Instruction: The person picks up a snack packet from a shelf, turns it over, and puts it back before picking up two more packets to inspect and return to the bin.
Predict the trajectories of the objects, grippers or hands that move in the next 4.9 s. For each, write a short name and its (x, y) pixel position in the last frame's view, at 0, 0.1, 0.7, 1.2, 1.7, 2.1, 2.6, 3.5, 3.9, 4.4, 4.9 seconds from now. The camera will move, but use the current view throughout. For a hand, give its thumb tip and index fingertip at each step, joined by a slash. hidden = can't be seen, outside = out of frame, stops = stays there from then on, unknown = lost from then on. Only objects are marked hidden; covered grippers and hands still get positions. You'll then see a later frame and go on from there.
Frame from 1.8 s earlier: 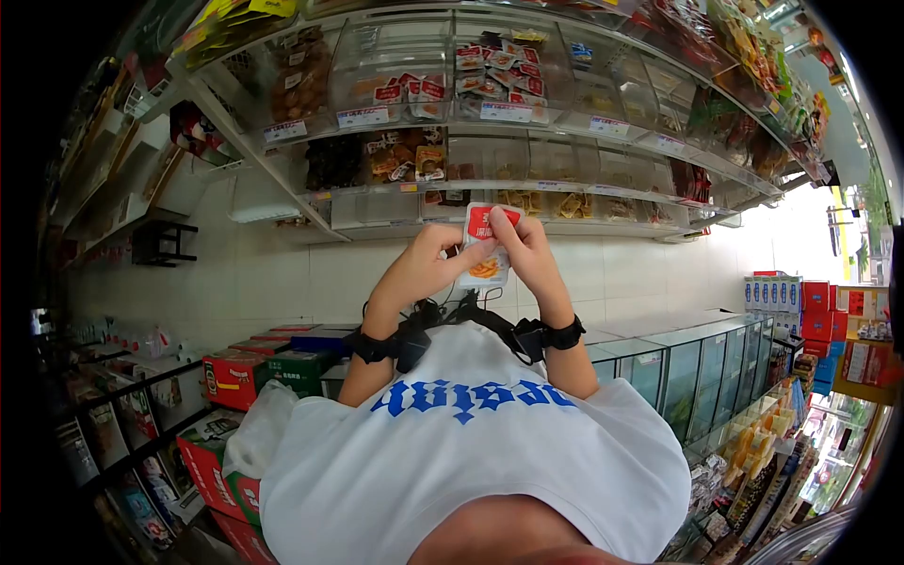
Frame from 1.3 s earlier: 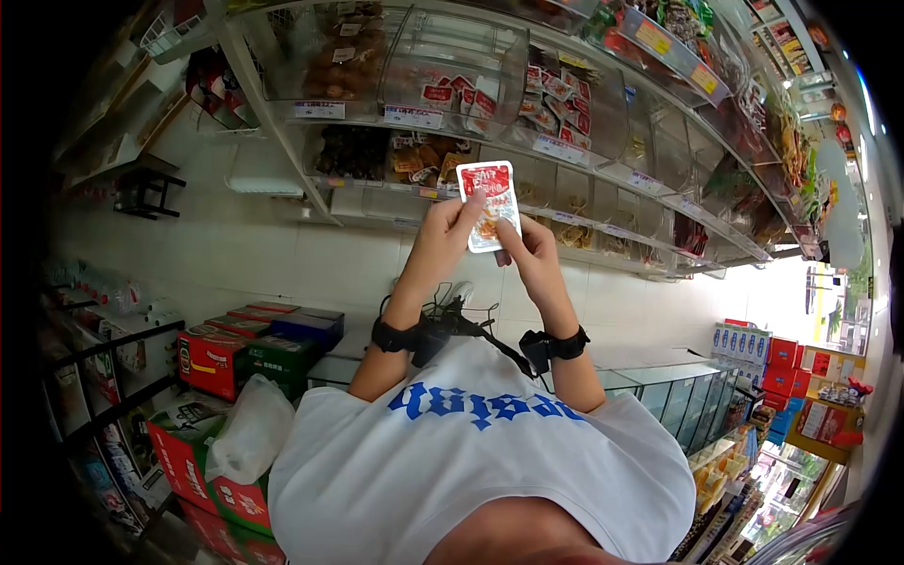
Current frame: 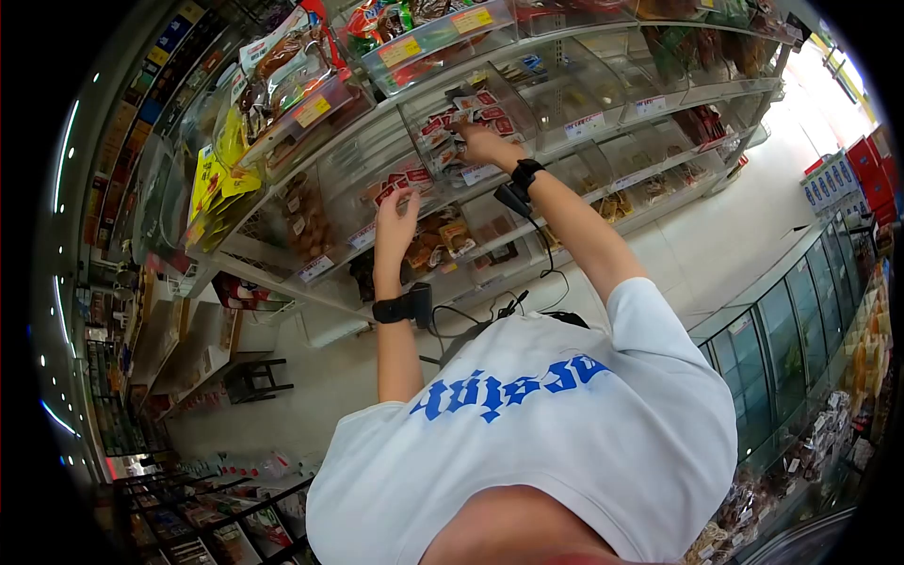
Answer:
red and white snack packet: hidden hidden hidden hidden (450, 132) (389, 233) (476, 265) (490, 307) (473, 293) (490, 296) (517, 282)
red and white snack packet: hidden hidden hidden hidden hidden (420, 244) (467, 313) (463, 325) (455, 327) (466, 334) (479, 338)
left hand: (415, 194)/(409, 189) (414, 201)/(409, 197) (385, 245)/(383, 239) (405, 244)/(407, 237) (410, 234)/(426, 231) (370, 230)/(403, 214) (483, 278)/(477, 259) (469, 290)/(464, 279) (465, 287)/(456, 275) (490, 307)/(481, 288) (502, 311)/(496, 297)
right hand: (461, 151)/(447, 131) (459, 158)/(433, 138) (452, 145)/(443, 140) (449, 139)/(440, 133) (462, 128)/(451, 119) (449, 258)/(412, 252) (483, 265)/(479, 243) (500, 292)/(501, 307) (499, 298)/(507, 317) (499, 311)/(505, 323) (511, 294)/(505, 300)

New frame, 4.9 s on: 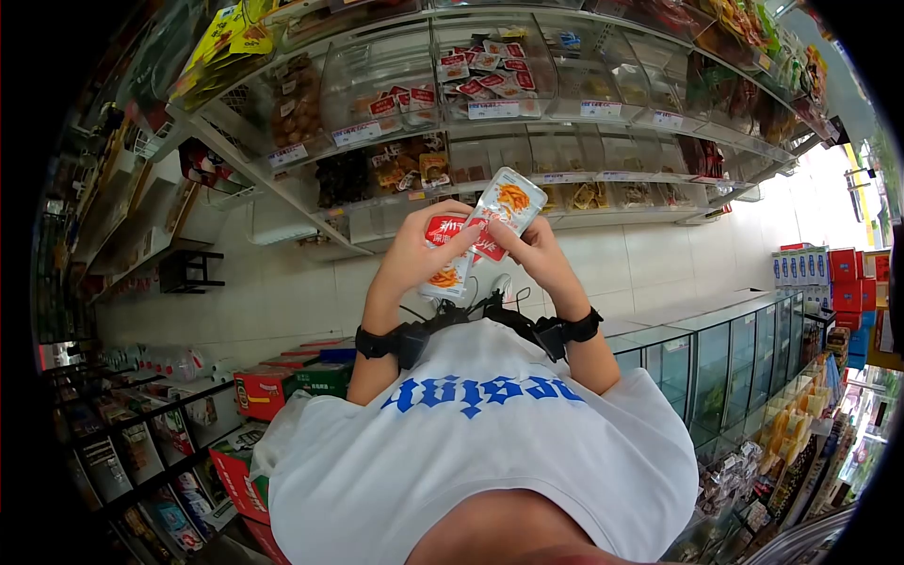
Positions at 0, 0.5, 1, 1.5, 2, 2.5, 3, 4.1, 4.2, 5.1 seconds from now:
red and white snack packet: (503, 213) (500, 211) (481, 203) (462, 228) (488, 236) (483, 264) (486, 217) (514, 230) (514, 230) (502, 210)
red and white snack packet: (446, 257) (454, 244) (449, 244) (432, 244) (452, 266) (443, 277) (443, 263) (455, 272) (455, 272) (444, 242)
left hand: (480, 235)/(475, 222) (478, 209)/(470, 201) (468, 202)/(462, 194) (453, 199)/(450, 198) (487, 228)/(483, 230) (492, 252)/(481, 246) (476, 228)/(475, 226) (491, 242)/(488, 242) (492, 240)/(488, 239) (469, 220)/(465, 199)
right hand: (495, 222)/(483, 227) (507, 203)/(496, 219) (491, 211)/(481, 222) (469, 231)/(466, 242) (501, 207)/(488, 219) (485, 219)/(493, 239) (517, 195)/(505, 224) (512, 204)/(504, 209) (512, 202)/(504, 208) (501, 197)/(499, 214)

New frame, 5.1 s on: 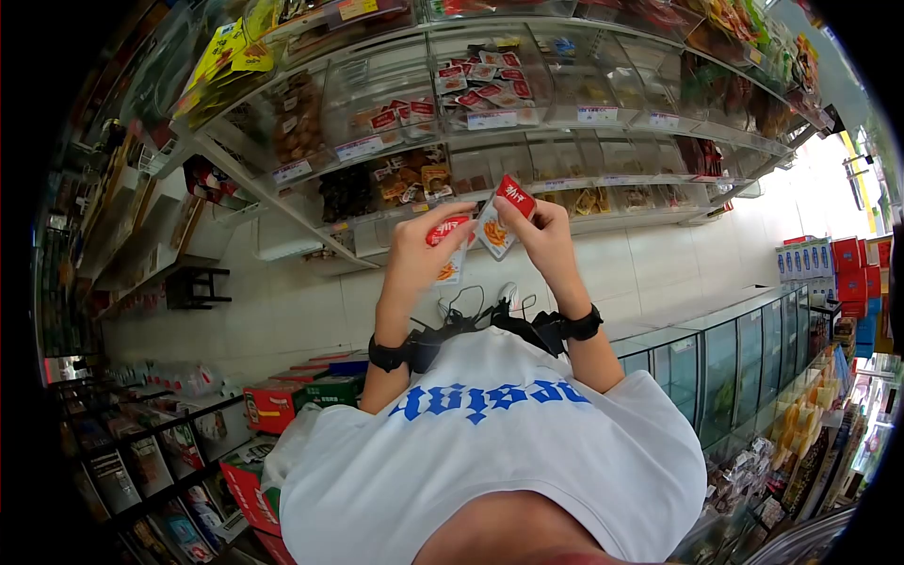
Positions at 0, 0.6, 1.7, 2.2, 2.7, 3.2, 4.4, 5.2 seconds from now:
red and white snack packet: (503, 218) (488, 207) (485, 209) (476, 210) (468, 212) (485, 221) (472, 236) (471, 213)
red and white snack packet: (448, 251) (456, 270) (440, 260) (445, 261) (444, 256) (452, 264) (439, 261) (439, 255)
left hand: (471, 228)/(467, 208) (487, 243)/(483, 214) (462, 224)/(462, 217) (470, 225)/(465, 221) (469, 221)/(458, 213) (489, 241)/(476, 226) (471, 222)/(468, 221) (463, 217)/(462, 217)
right hand: (501, 205)/(500, 222) (485, 219)/(491, 230) (509, 208)/(505, 224) (491, 221)/(499, 216) (477, 240)/(481, 227) (480, 225)/(499, 196) (492, 227)/(487, 199) (497, 219)/(493, 197)

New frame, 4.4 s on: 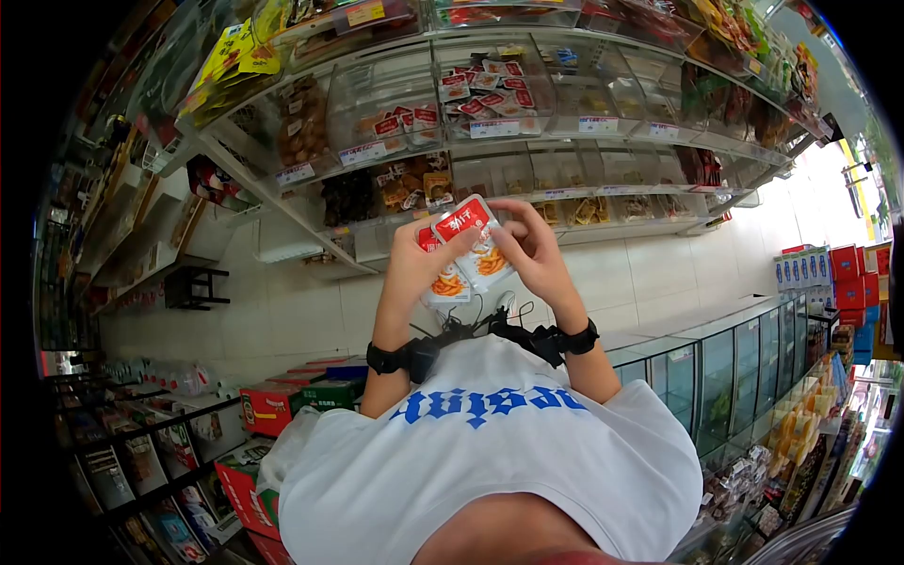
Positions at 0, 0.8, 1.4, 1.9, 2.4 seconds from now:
red and white snack packet: (475, 243) (474, 221) (479, 216) (457, 195) (406, 116)
red and white snack packet: (442, 267) (442, 262) (438, 254) (425, 232) (376, 211)
left hand: (475, 230)/(471, 229) (467, 224)/(465, 224) (462, 217)/(459, 218) (448, 203)/(444, 196) (385, 177)/(383, 173)
right hand: (495, 235)/(490, 207) (499, 227)/(496, 205) (484, 246)/(475, 234) (475, 192)/(472, 190) (418, 120)/(418, 120)

